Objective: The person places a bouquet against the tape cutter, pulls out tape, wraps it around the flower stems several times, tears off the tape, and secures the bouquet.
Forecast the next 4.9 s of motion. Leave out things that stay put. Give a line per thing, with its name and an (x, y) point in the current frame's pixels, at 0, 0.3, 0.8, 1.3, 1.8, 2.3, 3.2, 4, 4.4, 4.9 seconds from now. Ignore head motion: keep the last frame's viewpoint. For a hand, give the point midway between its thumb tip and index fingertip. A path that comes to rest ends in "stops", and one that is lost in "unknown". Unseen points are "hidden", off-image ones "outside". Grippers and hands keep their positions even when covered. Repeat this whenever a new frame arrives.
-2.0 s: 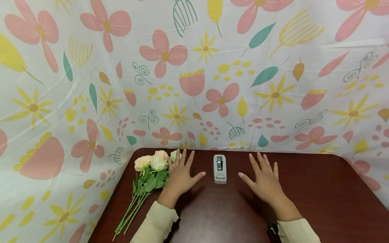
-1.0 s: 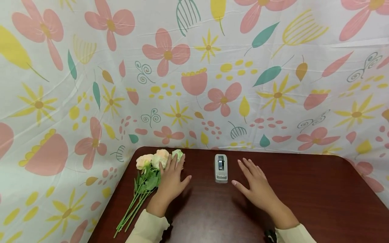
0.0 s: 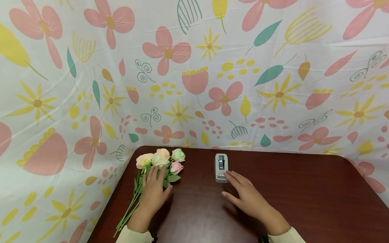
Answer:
bouquet of artificial roses: (156, 169) (156, 169) (156, 169) (156, 169) (156, 169) (152, 177) (156, 175) (157, 171) (156, 169) (159, 166)
left hand: (175, 176) (170, 177) (159, 182) (152, 188) (146, 198) (142, 205) (144, 204) (144, 197) (146, 195) (150, 195)
right hand: (229, 183) (226, 185) (222, 189) (218, 193) (215, 196) (213, 197) (211, 199) stops

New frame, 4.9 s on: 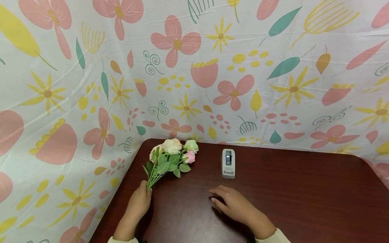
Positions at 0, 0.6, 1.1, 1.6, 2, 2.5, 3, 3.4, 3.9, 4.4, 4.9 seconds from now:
bouquet of artificial roses: (166, 163) (176, 159) (189, 154) (202, 154) (215, 153) (235, 159) (251, 165) (261, 164) (279, 167) stops
left hand: (156, 188) (166, 186) (177, 184) (189, 184) (199, 182) (215, 186) (227, 190) (228, 188) (225, 181) (222, 165) (222, 164)
right hand: (217, 195) (215, 195) (213, 195) (209, 192) (209, 186) (216, 178) (222, 174) (231, 170) (248, 163) stops

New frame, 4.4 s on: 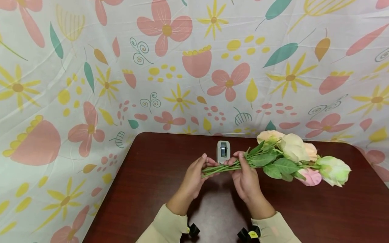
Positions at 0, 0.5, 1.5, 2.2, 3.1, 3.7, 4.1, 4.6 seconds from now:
bouquet of artificial roses: (275, 161) (274, 160) (280, 161) (281, 160) (275, 163) (272, 172) stops
left hand: (217, 159) (217, 158) (227, 160) (238, 172) (236, 175) (236, 177) (233, 173) (230, 173)
right hand: (244, 155) (243, 155) (245, 158) (242, 156) (235, 170) (238, 173) (238, 172) (237, 164)

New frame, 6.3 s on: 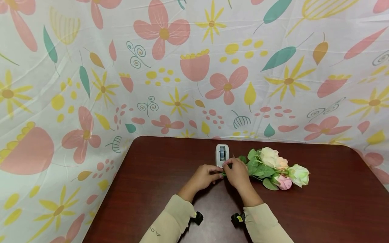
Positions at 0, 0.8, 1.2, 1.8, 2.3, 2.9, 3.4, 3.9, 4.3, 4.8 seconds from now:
bouquet of artificial roses: (263, 169) (263, 169) (263, 168) (262, 167) (262, 167) (262, 167) (262, 167) (262, 166) (261, 165) (261, 161)
right hand: (231, 164) (230, 164) (230, 160) (233, 155) (232, 163) (232, 170) (232, 176) (233, 178) stops

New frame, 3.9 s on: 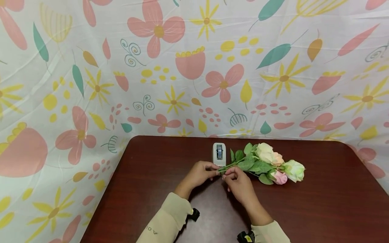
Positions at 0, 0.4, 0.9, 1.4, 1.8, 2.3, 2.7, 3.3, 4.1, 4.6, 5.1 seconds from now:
bouquet of artificial roses: (258, 163) (258, 162) (257, 158) (257, 156) (256, 151) (255, 148) (254, 145) (252, 143) stops
left hand: (226, 172) (226, 170) (225, 169) (227, 165) (227, 165) stops
right hand: (231, 176) (232, 173) (233, 174) (232, 174) (232, 171) (229, 167) (228, 165) stops

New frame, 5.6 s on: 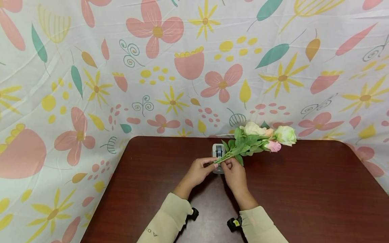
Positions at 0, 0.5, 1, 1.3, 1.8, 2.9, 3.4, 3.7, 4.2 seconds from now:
bouquet of artificial roses: (250, 141) (252, 144) (253, 147) (255, 149) (257, 155) (258, 157) (259, 164) stops
left hand: (225, 162) (226, 162) (226, 163) (227, 164) (227, 166) (225, 168) (224, 170) stops

